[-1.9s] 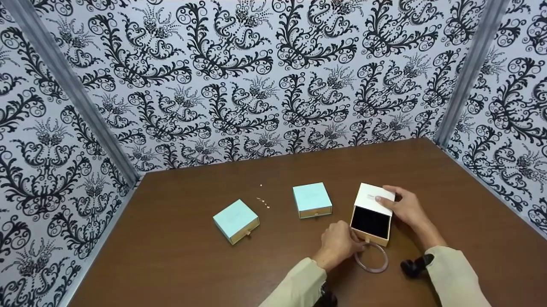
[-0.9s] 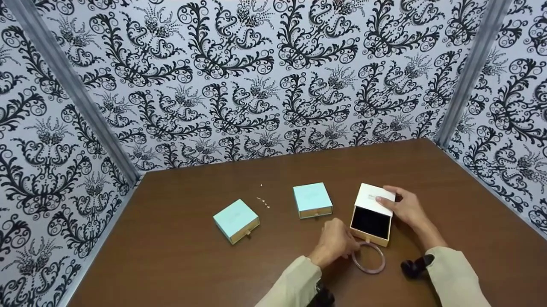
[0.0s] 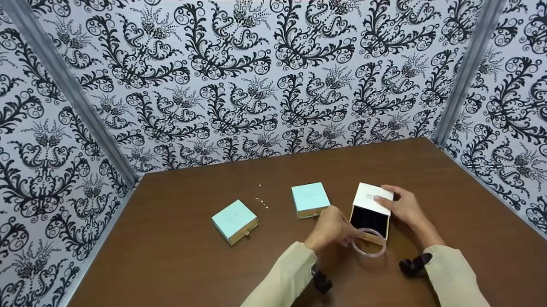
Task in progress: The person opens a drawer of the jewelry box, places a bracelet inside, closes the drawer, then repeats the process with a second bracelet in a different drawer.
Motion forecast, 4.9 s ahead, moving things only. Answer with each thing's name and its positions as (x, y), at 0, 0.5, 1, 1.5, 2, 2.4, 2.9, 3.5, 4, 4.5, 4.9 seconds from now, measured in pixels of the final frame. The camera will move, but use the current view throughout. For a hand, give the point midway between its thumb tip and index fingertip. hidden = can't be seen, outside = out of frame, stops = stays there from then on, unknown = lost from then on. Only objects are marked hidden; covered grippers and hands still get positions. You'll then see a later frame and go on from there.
pale purple bangle bracelet: (368, 242) (367, 229) (369, 225) stops
left hand: (359, 237) (355, 227) (356, 224) (359, 220) (359, 220) (360, 220) (360, 217) (359, 218) (358, 221) (361, 232) (361, 235)

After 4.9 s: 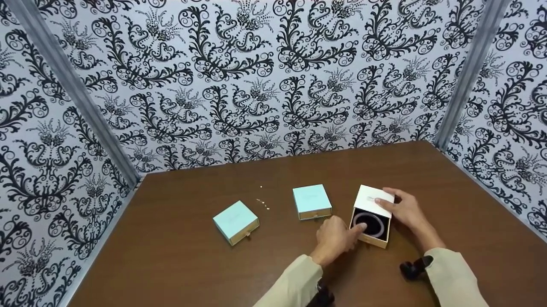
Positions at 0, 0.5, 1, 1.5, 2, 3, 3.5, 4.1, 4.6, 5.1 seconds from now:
left hand: (362, 237) (368, 244) (369, 246) (371, 245) (370, 244) (369, 239) (370, 236) stops

